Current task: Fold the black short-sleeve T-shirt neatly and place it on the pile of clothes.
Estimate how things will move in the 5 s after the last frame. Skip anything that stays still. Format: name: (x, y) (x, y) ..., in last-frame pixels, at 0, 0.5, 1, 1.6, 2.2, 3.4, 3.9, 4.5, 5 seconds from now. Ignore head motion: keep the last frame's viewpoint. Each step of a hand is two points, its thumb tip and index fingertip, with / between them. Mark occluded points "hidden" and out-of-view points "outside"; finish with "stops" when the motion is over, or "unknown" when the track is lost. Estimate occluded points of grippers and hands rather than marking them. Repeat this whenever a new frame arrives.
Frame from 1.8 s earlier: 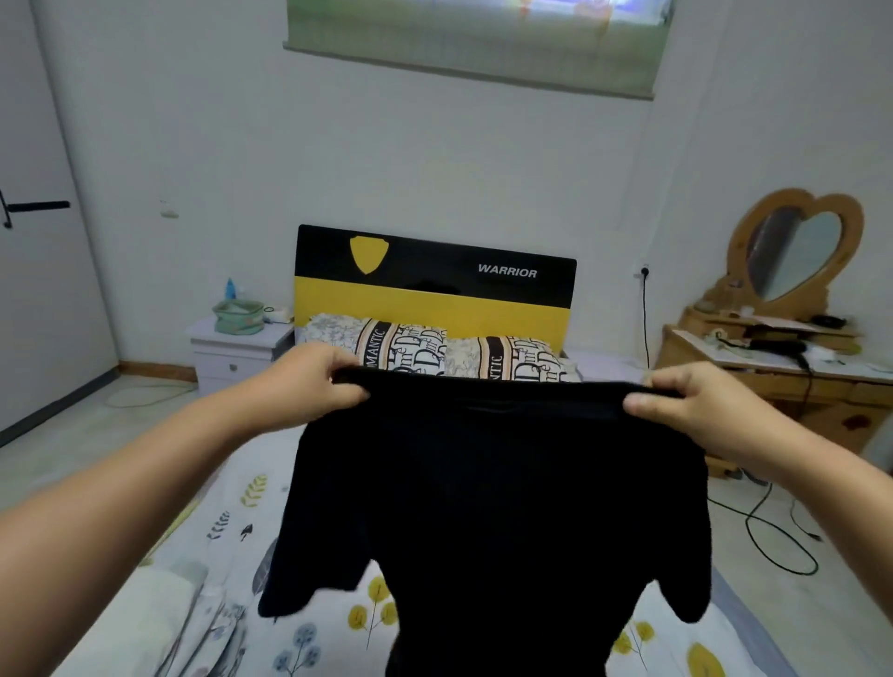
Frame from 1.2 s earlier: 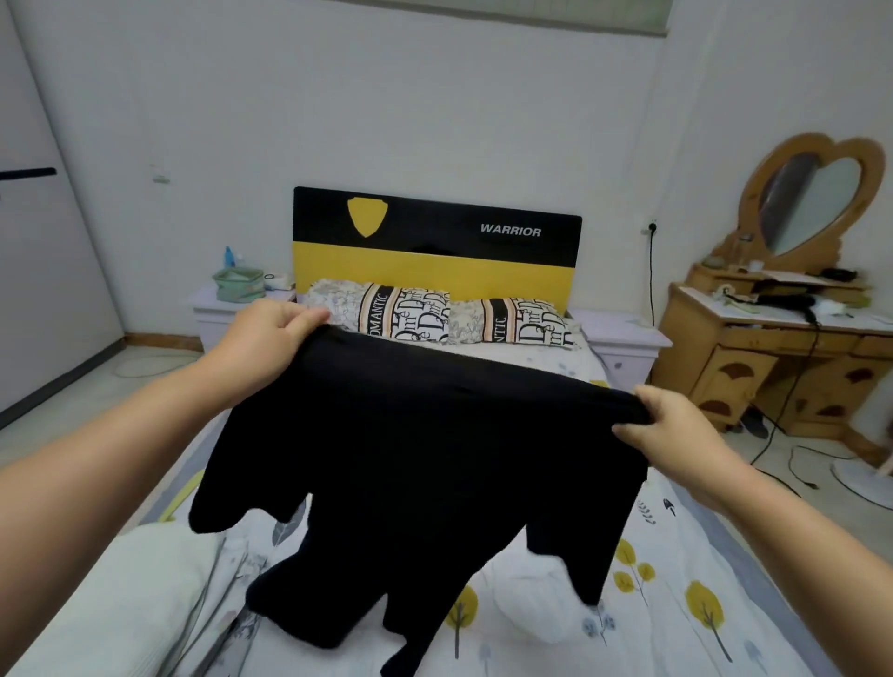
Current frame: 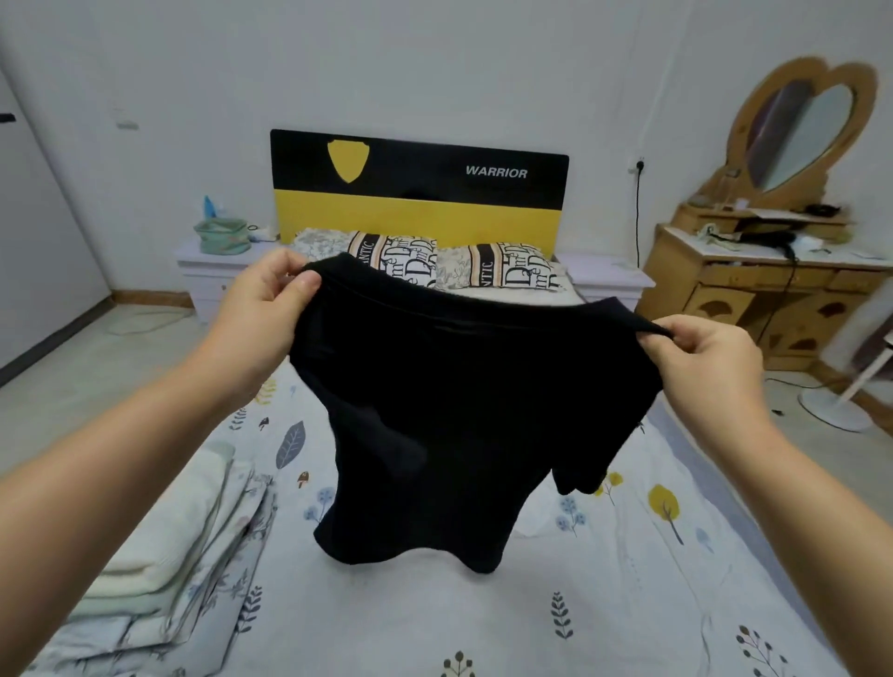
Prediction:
black short-sleeve T-shirt: (453, 412) (663, 654) (450, 569) (418, 555) (410, 590) (417, 595) (432, 580) (403, 590) (394, 586)
left hand: (314, 270)/(321, 283) (244, 302)/(257, 310) (328, 472)/(324, 480) (347, 467)/(339, 470) (335, 526)/(325, 533) (438, 501)/(440, 481) (481, 497)/(477, 497) (430, 514)/(434, 491) (308, 532)/(301, 512)
right hand: (643, 329)/(624, 337) (870, 294)/(831, 289) (534, 465)/(549, 484) (477, 463)/(479, 474) (465, 521)/(472, 524) (503, 531)/(518, 523) (485, 520)/(489, 515) (427, 544)/(440, 513) (409, 532)/(408, 515)

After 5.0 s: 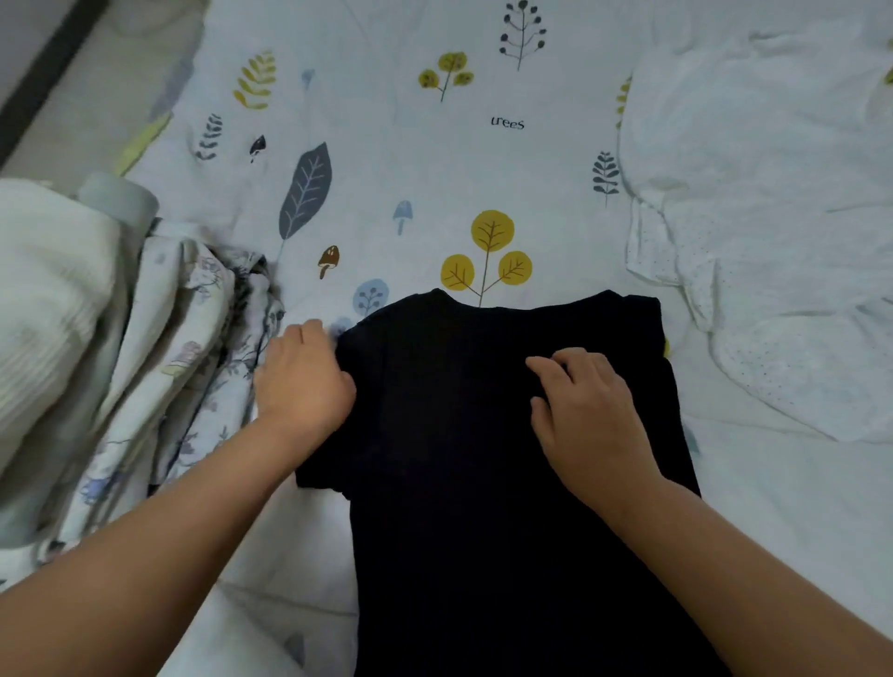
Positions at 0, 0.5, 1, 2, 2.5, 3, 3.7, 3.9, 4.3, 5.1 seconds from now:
black short-sleeve T-shirt: (502, 516) (486, 527) (518, 524) (533, 460) (512, 460) (512, 460) (522, 564) (532, 586) (542, 630) (536, 583)
left hand: (328, 377)/(317, 333) (340, 389)/(325, 394) (408, 347)/(410, 307) (400, 281)/(396, 280) (472, 344)/(453, 285) (450, 404)/(432, 343) (375, 653)/(362, 626) outside outside outside
right hand: (538, 402)/(537, 364) (428, 337)/(425, 362) (458, 423)/(487, 404) (627, 258)/(641, 258) (537, 339)/(561, 276) (564, 438)/(586, 368) outside outside outside outside

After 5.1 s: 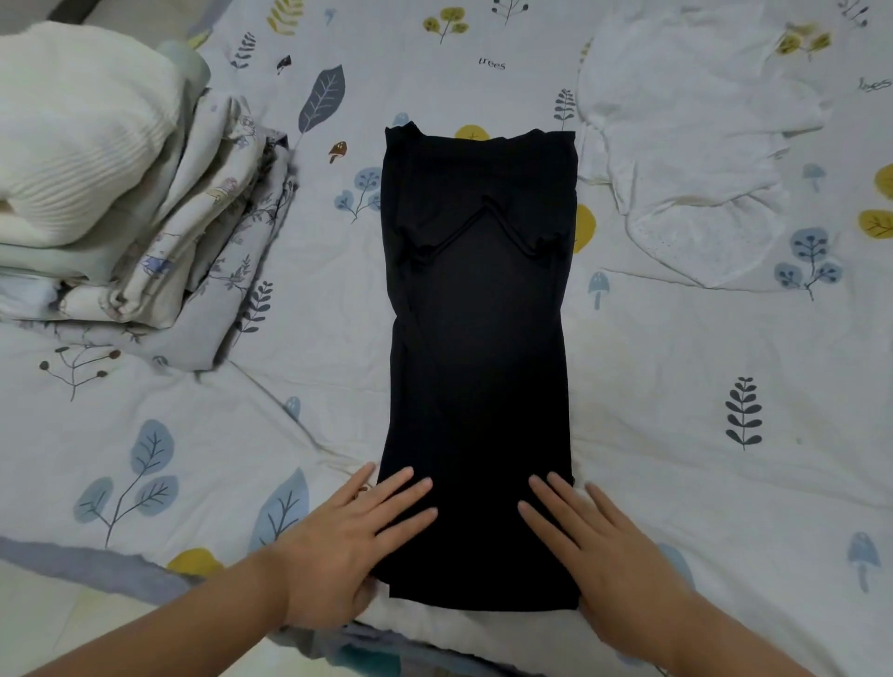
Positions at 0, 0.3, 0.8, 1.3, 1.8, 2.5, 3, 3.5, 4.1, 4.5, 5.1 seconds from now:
black short-sleeve T-shirt: (480, 370) (480, 370) (479, 292) (479, 241) (478, 237) (475, 202) (479, 202) (483, 150) (479, 166) (479, 170) (480, 146)
left hand: (357, 595)/(418, 516) (356, 625)/(421, 532) (414, 377)/(397, 399) (424, 143)/(442, 142) (436, 118)/(425, 76) (450, 270)/(455, 239) (407, 270)/(432, 251) (414, 91)/(422, 87) (436, 158)/(429, 117) (427, 128)/(398, 152) (415, 109)/(411, 110)
right hand: (604, 630)/(534, 521) (587, 603)/(515, 523) (548, 407)/(526, 398) (540, 156)/(523, 145) (523, 147)/(550, 104) (492, 259)/(504, 201) (560, 295)/(541, 261) (567, 121)/(566, 125) (507, 167)/(522, 133) (534, 150)/(556, 177) (518, 103)/(522, 94)

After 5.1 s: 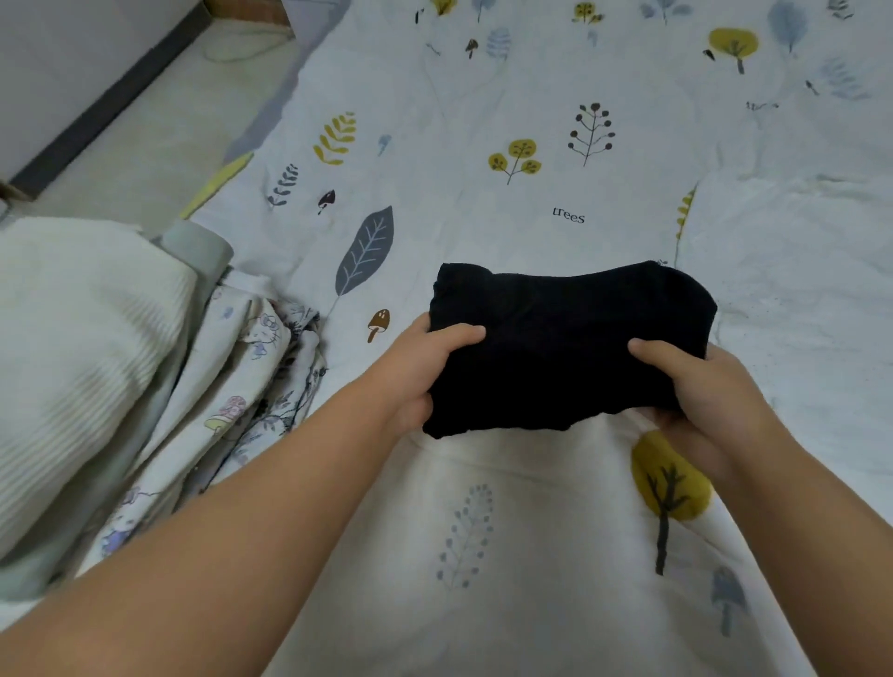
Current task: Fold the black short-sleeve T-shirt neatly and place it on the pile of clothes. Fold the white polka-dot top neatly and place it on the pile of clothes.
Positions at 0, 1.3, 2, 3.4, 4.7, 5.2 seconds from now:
black short-sleeve T-shirt: (558, 349) (55, 384) (182, 340) stops
white polka-dot top: (802, 307) (802, 307) (802, 307) (802, 307) outside outside
left hand: (483, 331)/(476, 317) outside outside unknown
right hand: (627, 342)/(631, 325) (23, 240)/(50, 150) outside unknown

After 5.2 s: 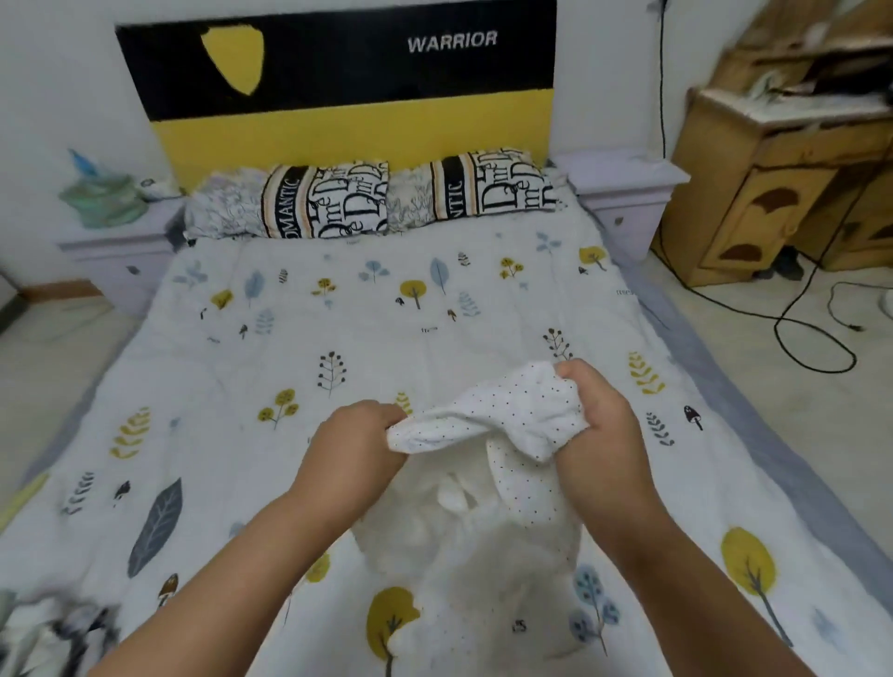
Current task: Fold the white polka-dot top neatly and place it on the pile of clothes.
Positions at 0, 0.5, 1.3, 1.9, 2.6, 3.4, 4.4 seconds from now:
white polka-dot top: (481, 496) (481, 543) hidden hidden hidden hidden hidden
left hand: (395, 434)/(392, 453) outside unknown
right hand: (525, 409)/(521, 404) outside unknown

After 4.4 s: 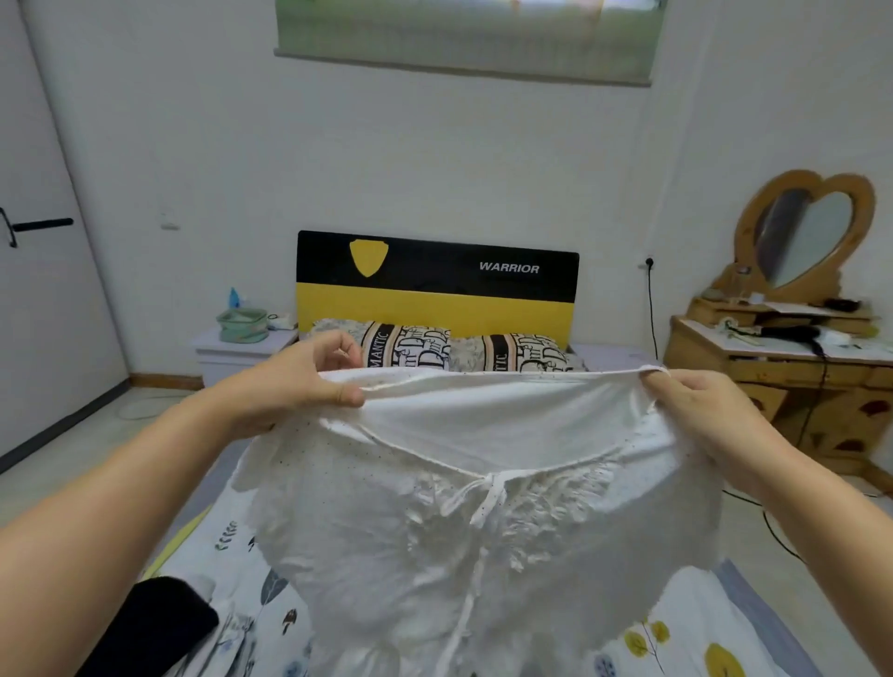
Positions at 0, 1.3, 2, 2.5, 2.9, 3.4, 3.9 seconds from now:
white polka-dot top: (481, 523) (510, 618) hidden outside outside (437, 658) outside
left hand: (372, 404)/(362, 375) (332, 415)/(316, 420) (310, 446)/(312, 446) (350, 559)/(349, 570) (356, 549)/(352, 557) (370, 541)/(369, 545) (426, 611)/(419, 581)
right hand: (637, 366)/(647, 403) (684, 489)/(718, 506) outside (600, 599)/(630, 621) (541, 570)/(549, 588) (510, 556)/(520, 571) (468, 617)/(484, 586)

